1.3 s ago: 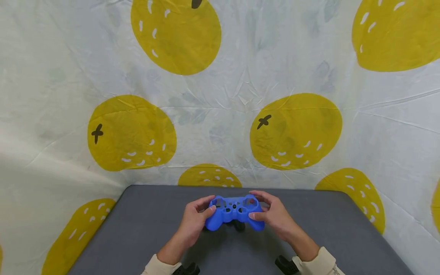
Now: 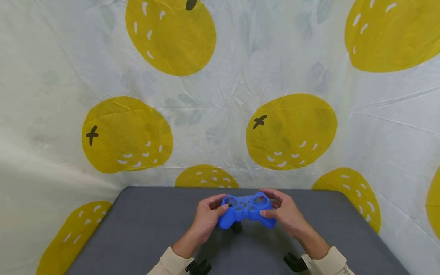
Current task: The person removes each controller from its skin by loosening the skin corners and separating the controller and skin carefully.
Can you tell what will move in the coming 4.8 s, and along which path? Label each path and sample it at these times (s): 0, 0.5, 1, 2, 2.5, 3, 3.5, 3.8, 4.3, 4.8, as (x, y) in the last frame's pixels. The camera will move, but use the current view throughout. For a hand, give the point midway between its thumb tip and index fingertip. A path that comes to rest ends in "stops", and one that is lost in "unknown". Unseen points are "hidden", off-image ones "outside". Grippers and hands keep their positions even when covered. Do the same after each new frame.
blue silicone controller skin: (246, 209) (255, 208) (261, 209) (269, 211) (270, 210) (271, 211) stops
left hand: (232, 202) (240, 201) (247, 202) (256, 205) (258, 205) stops
right hand: (264, 202) (272, 202) (279, 204) (287, 206) (288, 205) (289, 205) (288, 205) (288, 205) (288, 206) (288, 209)

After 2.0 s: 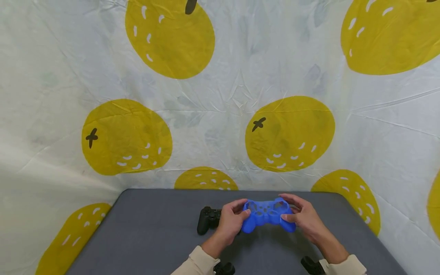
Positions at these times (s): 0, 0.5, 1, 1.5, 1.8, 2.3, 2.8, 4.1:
blue silicone controller skin: (268, 213) (269, 212) (270, 213) (270, 213) (270, 213) (269, 214) (270, 216) (271, 222)
left hand: (255, 207) (256, 206) (258, 206) (258, 207) (257, 207) (257, 207) (258, 210) (259, 216)

